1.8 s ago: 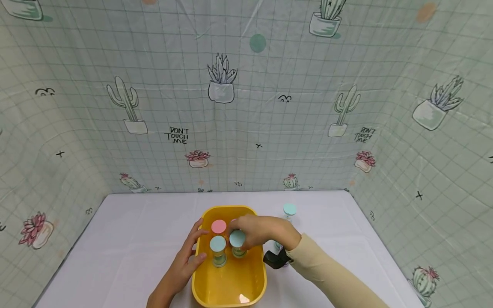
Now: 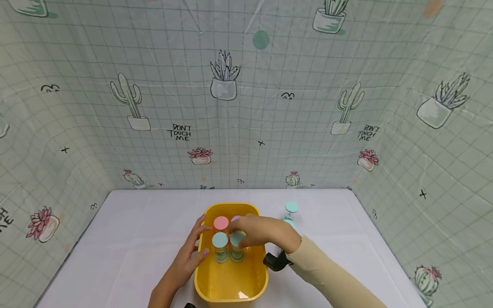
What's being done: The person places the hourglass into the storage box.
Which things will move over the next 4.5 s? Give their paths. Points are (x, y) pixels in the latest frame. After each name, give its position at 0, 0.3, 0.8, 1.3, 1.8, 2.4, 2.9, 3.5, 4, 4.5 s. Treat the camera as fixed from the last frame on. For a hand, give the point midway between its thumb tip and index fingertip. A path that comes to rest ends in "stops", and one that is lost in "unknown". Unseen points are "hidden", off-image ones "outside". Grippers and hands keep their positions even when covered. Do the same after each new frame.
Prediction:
purple hourglass: hidden (287, 251) (287, 251) (287, 251) (288, 248) (287, 248) (286, 249) (286, 248) (282, 234) (271, 219)
right hand: (236, 240) (243, 229) (279, 229) (294, 238) (288, 240) (287, 239) (286, 240) (284, 240) (281, 227) (269, 212)

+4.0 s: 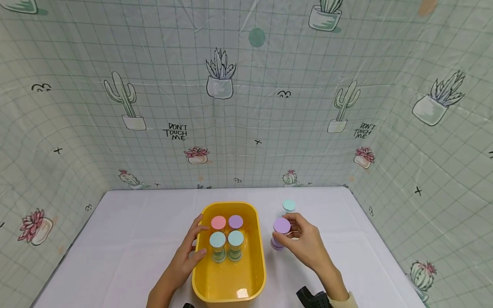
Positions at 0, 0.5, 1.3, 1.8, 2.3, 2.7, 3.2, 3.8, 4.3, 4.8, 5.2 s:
purple hourglass: (280, 233) (268, 218) (237, 228) (225, 244) (219, 255) (218, 262) stops
right hand: (279, 226) (266, 212) (235, 222) (223, 239) (218, 252) (218, 257) (219, 261) (217, 258) (227, 236) (266, 206) (285, 199)

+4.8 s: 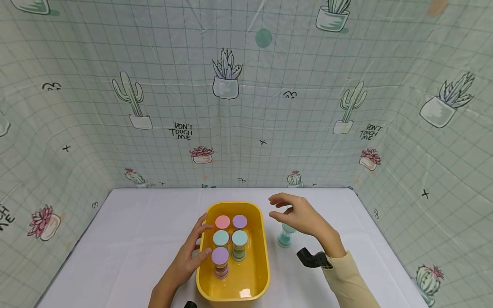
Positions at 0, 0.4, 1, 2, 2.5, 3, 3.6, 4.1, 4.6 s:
light blue hourglass: (292, 211) (292, 211) (292, 211) (292, 211) (291, 211) (292, 212) (291, 208) (289, 203) (284, 202)
right hand: (271, 207) (290, 199) (297, 202) (295, 202) (293, 204) (293, 206) (292, 201) (290, 195) (285, 193)

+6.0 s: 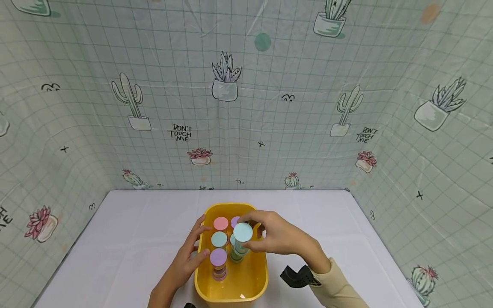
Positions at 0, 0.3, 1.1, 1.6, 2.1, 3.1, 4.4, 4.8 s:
light blue hourglass: (242, 239) (239, 252) (239, 264) (237, 263) (237, 259) stops
right hand: (243, 234) (239, 246) (238, 262) (238, 262) (238, 256) (276, 209) (285, 226) (283, 225)

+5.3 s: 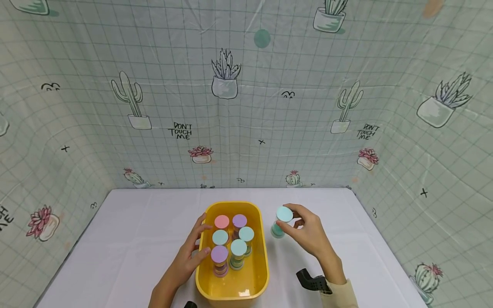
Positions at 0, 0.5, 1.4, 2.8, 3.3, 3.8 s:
mint green hourglass: (281, 222) (271, 217) (240, 245) (227, 276) (223, 281) (220, 281)
right hand: (281, 215) (270, 211) (239, 241) (227, 274) (225, 280) (222, 283)

